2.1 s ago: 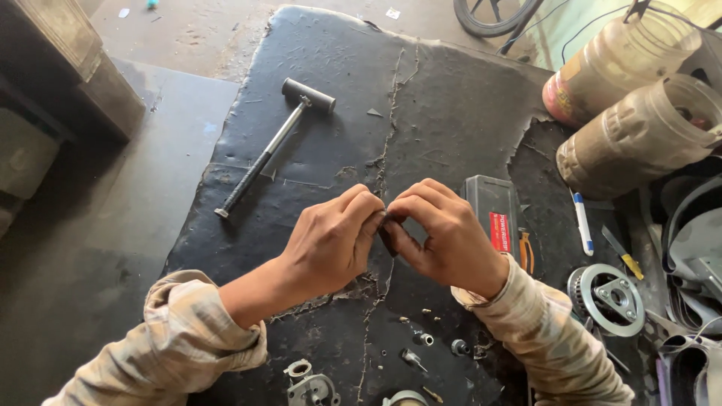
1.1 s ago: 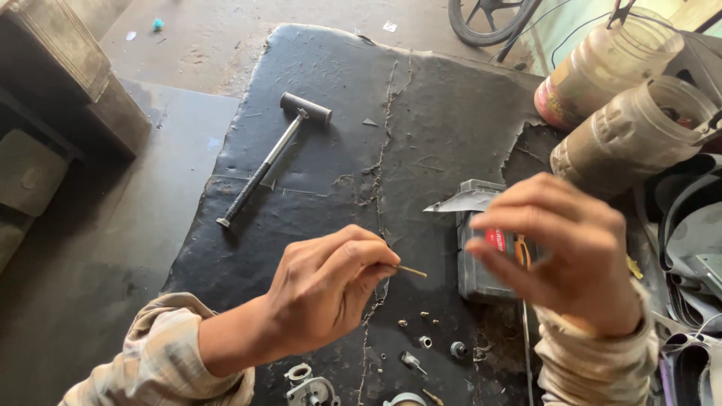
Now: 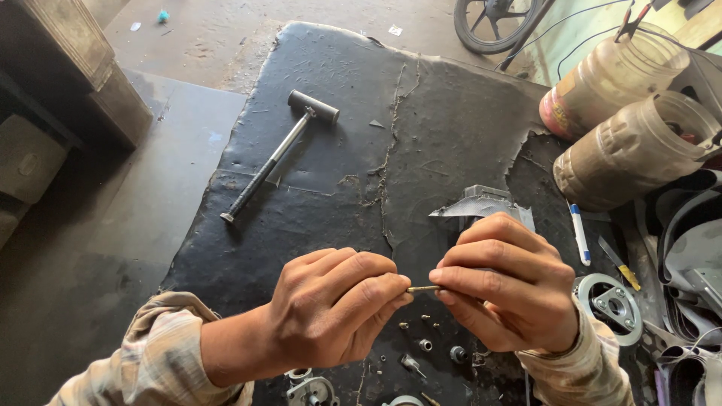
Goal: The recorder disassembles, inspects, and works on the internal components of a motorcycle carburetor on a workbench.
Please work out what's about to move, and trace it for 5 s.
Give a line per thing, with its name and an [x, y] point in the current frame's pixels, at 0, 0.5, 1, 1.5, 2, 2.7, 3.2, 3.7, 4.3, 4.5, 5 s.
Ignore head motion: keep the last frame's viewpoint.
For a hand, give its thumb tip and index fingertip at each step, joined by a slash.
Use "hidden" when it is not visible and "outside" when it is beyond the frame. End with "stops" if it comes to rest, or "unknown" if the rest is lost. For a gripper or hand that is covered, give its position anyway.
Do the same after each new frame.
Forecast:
thin brass jet tube: [422, 289] [419, 290] [419, 292] [417, 292] [414, 298] hidden hidden hidden hidden hidden outside
metal carburetor body: [309, 392] [309, 392] [309, 392] [309, 392] [309, 392] [309, 392] [289, 400] outside [305, 378] [316, 392] outside
left hand: [414, 296]/[399, 284] [408, 293]/[396, 289] [404, 291]/[392, 292] [403, 289]/[379, 303] [400, 290]/[379, 298] outside/[306, 313] outside/[289, 367] outside/[311, 402] [264, 335]/[327, 386] [272, 346]/[339, 403] [301, 363]/outside
right hand: [433, 288]/[439, 273] [427, 290]/[434, 271] [426, 292]/[433, 271] [423, 295]/[431, 273] [422, 299]/[426, 277] [518, 271]/[503, 264] [404, 239]/[416, 247] [404, 280]/[402, 263] [393, 396]/[380, 364] [388, 398]/[380, 376] outside

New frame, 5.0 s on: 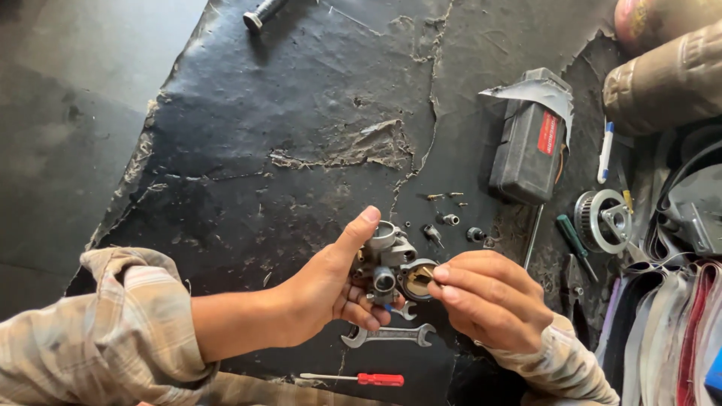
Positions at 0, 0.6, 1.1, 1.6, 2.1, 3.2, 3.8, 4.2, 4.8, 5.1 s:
thin brass jet tube: [428, 272] [415, 269] [414, 269] [415, 263] hidden hidden hidden hidden hidden hidden
metal carburetor body: [385, 259] [387, 265] [387, 266] [386, 265] [387, 264] [380, 254] [375, 236] [379, 241] [378, 240] [380, 255]
long orange-handled screwdriver: [541, 209] [541, 209] [541, 209] [541, 209] [541, 209] [541, 209] [541, 209] [552, 230] [695, 259] outside
left hand: [369, 211]/[403, 280] [371, 216]/[405, 284] [372, 218]/[404, 282] [372, 217]/[404, 277] [374, 221]/[402, 275] [365, 209]/[397, 266] [358, 193]/[384, 239] [364, 197]/[387, 250] [366, 202]/[387, 249] [375, 216]/[390, 260]
right hand: [435, 283]/[454, 280] [424, 290]/[427, 283] [419, 281]/[418, 273] [421, 272]/[421, 263] [422, 273]/[421, 263] [443, 249]/[453, 243] [553, 293]/[570, 285] [530, 286]/[542, 285] [648, 324]/[624, 306] outside

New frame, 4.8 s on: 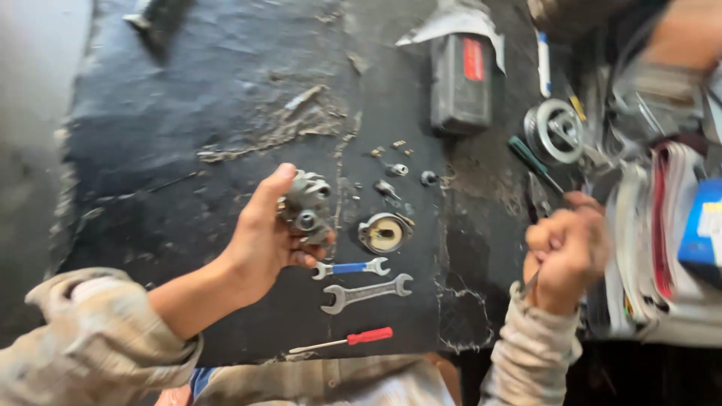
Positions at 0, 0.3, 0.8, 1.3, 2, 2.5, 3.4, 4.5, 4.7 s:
metal carburetor body: [306, 204] [309, 214] [317, 224] [320, 226] [324, 245] [322, 232] [294, 200] [299, 183] [296, 184]
long orange-handled screwdriver: [615, 141] [645, 315] [479, 366] [473, 360] [387, 288] [388, 272] [582, 151] [489, 144] [514, 142]
left hand: [283, 171]/[325, 213] [292, 180]/[328, 222] [301, 196]/[338, 226] [304, 201]/[342, 229] [319, 242]/[340, 251] [333, 257]/[345, 208] [307, 231]/[300, 167] [312, 218]/[317, 178] [310, 220]/[316, 182]
right hand: [587, 214]/[566, 205] [650, 343]/[684, 312] [414, 320]/[445, 329] [404, 307]/[430, 325] [399, 353]/[428, 380] [402, 351]/[434, 376] [547, 233]/[546, 221] [506, 210]/[515, 204] [513, 211]/[520, 210]

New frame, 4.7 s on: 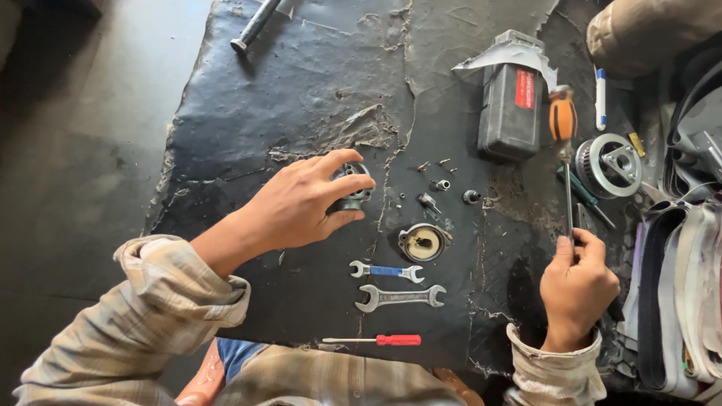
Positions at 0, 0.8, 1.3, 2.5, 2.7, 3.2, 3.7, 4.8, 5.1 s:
metal carburetor body: [350, 186] [350, 194] [369, 202] [367, 222] [366, 223] [366, 230] [362, 219] [354, 206] [340, 205]
long orange-handled screwdriver: [566, 171] [549, 181] stops
left hand: [359, 220]/[368, 185] [353, 225]/[366, 189] [361, 195]/[375, 191] [356, 183]/[367, 222] [354, 181]/[370, 218] [360, 187]/[370, 227] [372, 248]/[364, 204] [369, 232]/[361, 208] [350, 234]/[346, 197]
right hand: [561, 237]/[569, 236] [363, 215]/[377, 206] [396, 216]/[403, 206] [412, 235]/[386, 206] [397, 226]/[387, 199] [385, 234]/[386, 203] [405, 227]/[408, 200] [594, 215]/[601, 210] [575, 209]/[588, 201]

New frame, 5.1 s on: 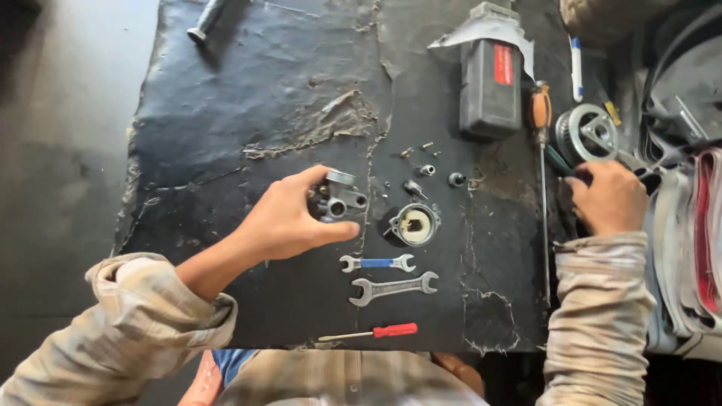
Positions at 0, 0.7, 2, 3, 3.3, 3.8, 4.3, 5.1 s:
metal carburetor body: [337, 197] [347, 218] [336, 211] [327, 188] [325, 196] [312, 210] [309, 215] [302, 180]
green-handled screwdriver: [565, 168] [447, 249] [406, 238] [365, 264] [380, 245] [359, 249] [360, 256] [388, 250]
left hand: [351, 228]/[342, 188] [363, 246]/[346, 209] [342, 234]/[342, 199] [338, 206]/[319, 165] [347, 223]/[338, 169] [345, 213]/[329, 203] [335, 214]/[320, 203] [282, 144]/[309, 150]
right hand: [569, 180]/[581, 171] [429, 243]/[439, 220] [382, 234]/[384, 215] [397, 314]/[360, 254] [381, 258]/[378, 224] [373, 268]/[361, 245] [367, 266]/[358, 244] [384, 254]/[396, 234]

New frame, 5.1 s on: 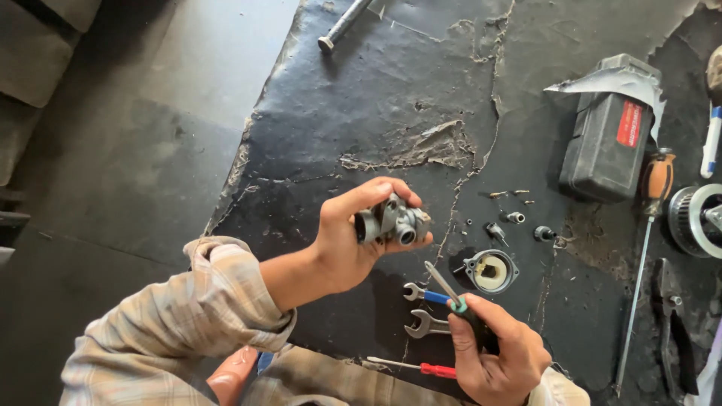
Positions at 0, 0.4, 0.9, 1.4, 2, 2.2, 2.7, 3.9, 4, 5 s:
metal carburetor body: [394, 221] [404, 236] [409, 235] [411, 240] [404, 254] [406, 250] [422, 265] [450, 300] [449, 301] [463, 311]
green-handled screwdriver: [460, 307] [460, 286] [483, 284] [476, 279] [455, 291] [493, 298] [593, 287] [594, 264] stops
left hand: [383, 185]/[406, 194] [391, 195]/[419, 210] [395, 193]/[426, 213] [421, 259]/[424, 227] [423, 271]/[421, 241] [406, 275]/[415, 217] [433, 310]/[429, 244] [433, 316]/[454, 268] [434, 315]/[449, 269] [439, 306]/[460, 288]
right hand: [456, 310]/[474, 295] [454, 301]/[470, 286] [466, 302]/[481, 290] [456, 298]/[468, 287] [452, 302]/[466, 295] [495, 303]/[509, 291] [582, 291]/[600, 283] [482, 306]/[453, 272] [482, 305]/[447, 275] [453, 341]/[477, 290]

